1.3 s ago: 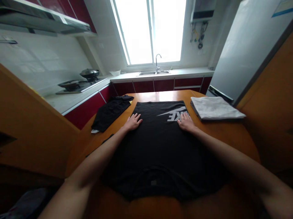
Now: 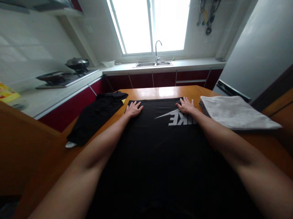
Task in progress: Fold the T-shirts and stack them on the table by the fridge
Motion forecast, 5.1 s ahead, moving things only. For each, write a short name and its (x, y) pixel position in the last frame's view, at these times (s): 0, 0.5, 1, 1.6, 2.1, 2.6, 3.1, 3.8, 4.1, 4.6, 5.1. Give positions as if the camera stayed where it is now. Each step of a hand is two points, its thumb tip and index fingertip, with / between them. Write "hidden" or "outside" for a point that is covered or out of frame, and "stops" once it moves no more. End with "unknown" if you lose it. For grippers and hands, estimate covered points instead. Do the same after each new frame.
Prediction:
black Nike T-shirt: (161, 149) (161, 149) (161, 149) (152, 147) (153, 152) (154, 151) (154, 147) (154, 147) (154, 147) (155, 152) (154, 149)
left hand: (143, 106)/(140, 102) (150, 109)/(148, 103) (201, 185)/(200, 158) (238, 214)/(219, 164) (228, 178)/(220, 157) (204, 154)/(201, 142) (191, 166)/(197, 155) (189, 169)/(193, 165) (186, 166)/(193, 160) outside (186, 179)/(178, 178)
right hand: (176, 103)/(180, 99) (168, 110)/(170, 105) (229, 136)/(222, 130) (247, 172)/(251, 169) (250, 164)/(244, 159) (217, 138)/(210, 137) (209, 141)/(202, 140) (206, 144)/(206, 148) (205, 151)/(206, 149) stops

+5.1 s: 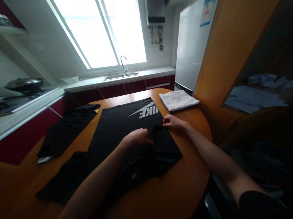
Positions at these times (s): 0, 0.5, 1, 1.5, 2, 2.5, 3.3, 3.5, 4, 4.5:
left hand: (151, 144)/(146, 145) (151, 146)/(146, 148) (166, 141)/(170, 139) (172, 159)/(181, 159) (167, 138)/(166, 127) stops
right hand: (163, 126)/(164, 125) (163, 126)/(164, 125) (163, 126)/(163, 125) (163, 126)/(163, 124) (165, 117)/(163, 120) (167, 121)/(163, 122) (166, 127)/(163, 122) (169, 150)/(165, 136) (179, 165)/(178, 145) (180, 172)/(176, 156)

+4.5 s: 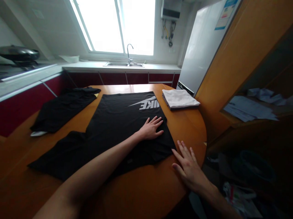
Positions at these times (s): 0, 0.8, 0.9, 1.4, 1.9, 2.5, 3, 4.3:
left hand: (163, 132)/(164, 122) (162, 131)/(165, 124) (154, 139)/(159, 130) (150, 163)/(158, 153) (159, 179)/(168, 162) (160, 180)/(169, 163) (160, 181)/(169, 163) (89, 126)/(88, 121)
right hand: (173, 164)/(171, 149) (161, 177)/(154, 159) (160, 184)/(151, 164) (166, 172)/(158, 162) (172, 162)/(170, 147) (169, 133)/(168, 122) (161, 121)/(163, 113) (156, 118)/(156, 114)

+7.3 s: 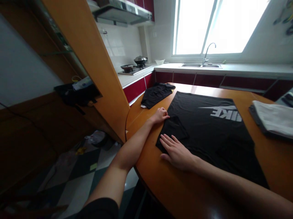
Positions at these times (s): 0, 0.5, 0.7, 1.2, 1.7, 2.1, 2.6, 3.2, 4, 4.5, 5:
left hand: (169, 117)/(167, 117) (168, 114)/(168, 114) (172, 115)/(176, 114) (180, 120)/(181, 114) (180, 129)/(179, 119) (182, 135)/(182, 124) (182, 125)/(182, 117) (181, 125)/(181, 116) (175, 131)/(179, 124) (171, 122)/(173, 117) (173, 132)/(174, 122)
right hand: (160, 156)/(158, 140) (158, 154)/(157, 140) (159, 154)/(158, 142) (199, 129)/(191, 123) (223, 138)/(226, 130) (222, 138)/(225, 130) (232, 132)/(229, 125) (232, 134)/(232, 125) (237, 134)/(237, 126) (243, 133)/(241, 123) (224, 138)/(229, 129)

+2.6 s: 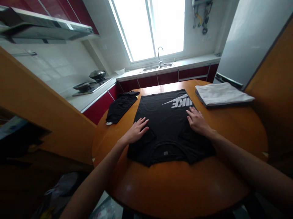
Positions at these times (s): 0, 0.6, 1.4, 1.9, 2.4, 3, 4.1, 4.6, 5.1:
left hand: (149, 129)/(149, 121) (149, 129)/(148, 120) (144, 137)/(147, 129) (137, 131)/(140, 124) (145, 139)/(144, 129) (135, 128)/(135, 122) (136, 128)/(137, 122) (143, 135)/(143, 126) (145, 137)/(145, 128)
right hand: (188, 118)/(186, 112) (189, 119)/(187, 112) (191, 118)/(190, 111) (193, 116)/(191, 108) (185, 125)/(187, 115) (188, 119)/(190, 112) (199, 114)/(197, 108) (187, 129)/(185, 116) (182, 132)/(182, 119)

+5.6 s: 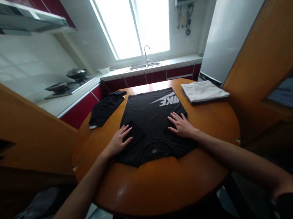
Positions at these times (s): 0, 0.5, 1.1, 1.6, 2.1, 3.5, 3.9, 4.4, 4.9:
black Nike T-shirt: (152, 120) (152, 120) (152, 120) (152, 120) (152, 120) (152, 121) (152, 121) (153, 127) (153, 132)
left hand: (132, 138)/(132, 128) (132, 137)/(132, 128) (130, 135)/(131, 126) (118, 129)/(119, 122) (120, 130)/(121, 124) (119, 164)/(125, 163) (118, 162)/(124, 161) (115, 175)/(121, 175) (115, 154)/(117, 155)
right hand: (168, 129)/(168, 118) (176, 126)/(174, 116) (186, 112)/(184, 106) (185, 108)/(183, 102) (178, 117)/(176, 110) (194, 148)/(189, 150) (195, 148)/(190, 150) (202, 157)/(197, 160) (192, 135)/(192, 137)

